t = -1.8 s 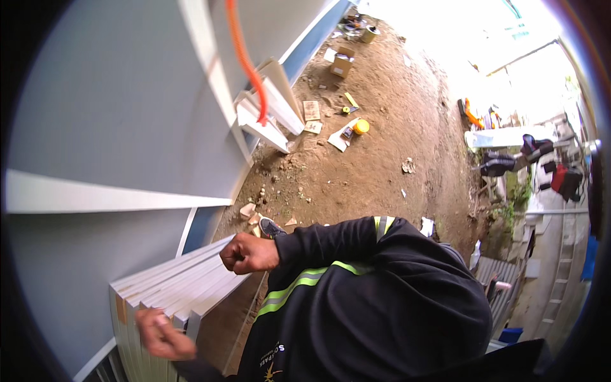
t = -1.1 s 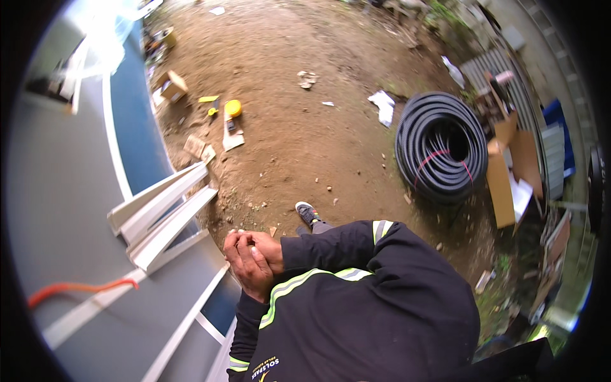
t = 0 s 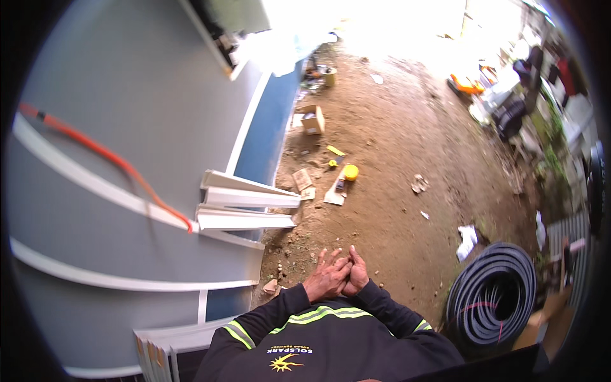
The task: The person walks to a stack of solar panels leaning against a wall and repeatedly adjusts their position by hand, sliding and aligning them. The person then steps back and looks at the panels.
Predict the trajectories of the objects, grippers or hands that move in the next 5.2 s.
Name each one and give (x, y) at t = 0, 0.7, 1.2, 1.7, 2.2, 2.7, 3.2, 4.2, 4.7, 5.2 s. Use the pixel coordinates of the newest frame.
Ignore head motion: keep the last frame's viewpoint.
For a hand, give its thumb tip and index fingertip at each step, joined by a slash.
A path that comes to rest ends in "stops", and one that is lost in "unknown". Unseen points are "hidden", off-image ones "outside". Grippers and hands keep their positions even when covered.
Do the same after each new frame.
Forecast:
left hand: (344, 279)/(349, 263) (329, 291)/(324, 279) (320, 316)/(319, 315) outside outside outside outside unknown
right hand: (351, 246)/(330, 255) (321, 260)/(317, 279) (314, 300)/(309, 310) outside outside outside outside unknown

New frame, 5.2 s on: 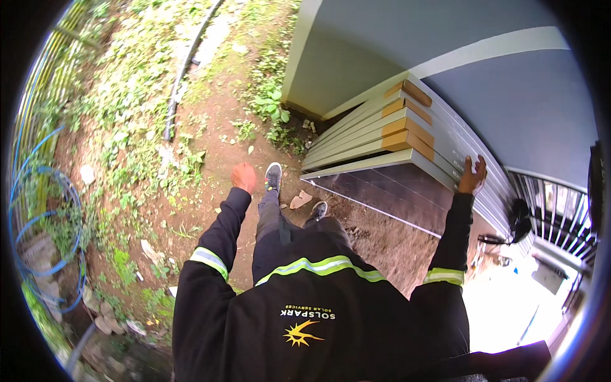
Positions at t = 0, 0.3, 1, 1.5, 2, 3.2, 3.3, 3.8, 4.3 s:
left hand: (249, 165)/(249, 171) (289, 121)/(269, 121) (224, 185)/(220, 185) (246, 187)/(244, 190) (224, 218)/(221, 218) (208, 211)/(208, 212) (212, 215)/(211, 215) (210, 201)/(208, 199) (301, 145)/(301, 148)
right hand: (466, 155)/(478, 155) (463, 160)/(470, 159) (462, 160)/(467, 161) (463, 158)/(465, 159) (460, 152)/(464, 151) (470, 159)/(472, 159) (470, 160)/(473, 160) (464, 160)/(465, 162) (461, 156)/(462, 157)

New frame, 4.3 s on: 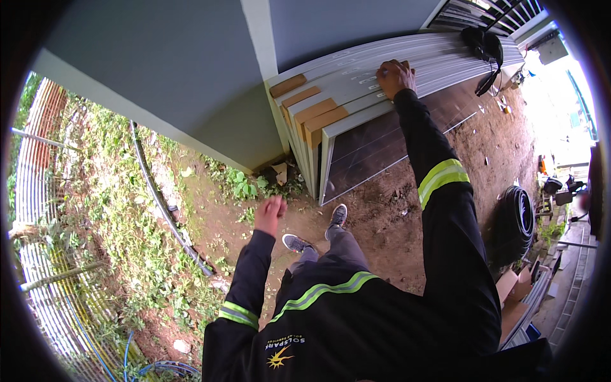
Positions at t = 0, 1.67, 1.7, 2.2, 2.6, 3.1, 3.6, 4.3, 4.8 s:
torn brown cardboard piece: hidden (291, 147) (290, 145) (296, 141) (294, 142) (291, 143) (299, 142) (312, 150) (314, 150)
left hand: (277, 200)/(280, 201) (280, 132)/(283, 136) (281, 131)/(283, 135) (286, 126)/(283, 128) (282, 129)/(281, 132) (289, 149)/(285, 140) (292, 149)/(287, 143) (308, 149)/(309, 148) (318, 155)/(315, 151)
right hand: (379, 70)/(382, 68) (366, 75)/(369, 72) (367, 74)/(370, 72) (367, 72)/(371, 72) (368, 73)/(370, 72) (367, 73)/(371, 71) (354, 99)/(353, 92) (362, 90)/(366, 85) (369, 95)/(374, 80)

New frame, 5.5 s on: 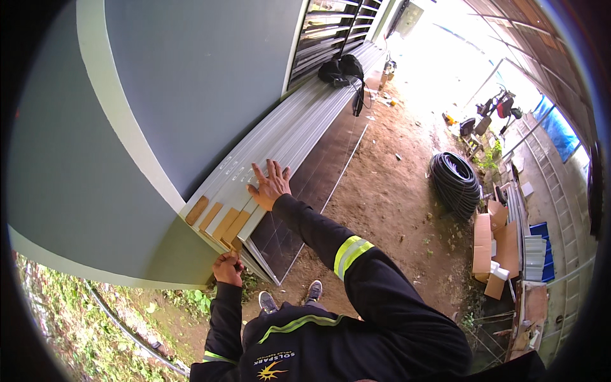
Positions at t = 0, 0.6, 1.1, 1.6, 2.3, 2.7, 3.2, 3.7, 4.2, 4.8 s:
torn brown cardboard piece: (235, 247) (216, 250) hidden hidden hidden hidden hidden hidden hidden hidden
left hand: (234, 255)/(229, 256) (211, 265)/(210, 265) (222, 266)/(218, 260) (236, 249)/(229, 240) (236, 249)/(230, 245) (239, 249)/(231, 248) (236, 252)/(228, 253) (227, 240)/(234, 247) (227, 240)/(234, 249) (230, 254)/(236, 261)

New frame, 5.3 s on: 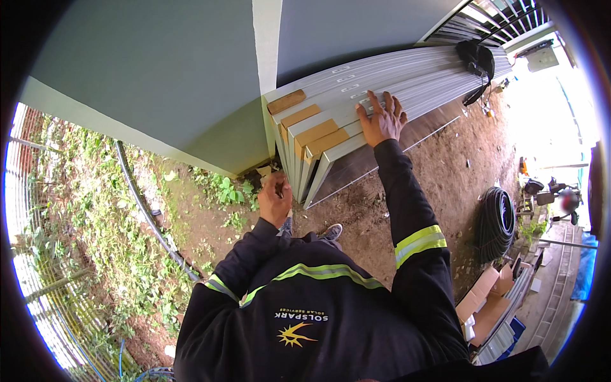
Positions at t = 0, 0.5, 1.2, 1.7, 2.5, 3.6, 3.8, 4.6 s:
torn cardboard strip: hidden (304, 155) (305, 154) (305, 155) (284, 174) (296, 180) (298, 181) (298, 173)
left hand: (287, 186)/(285, 174) (309, 168)/(307, 157) (311, 164)/(305, 156) (310, 164)/(305, 160) (293, 161)/(293, 159) (303, 161)/(304, 167) (302, 165)/(304, 169) (302, 156)/(300, 160)

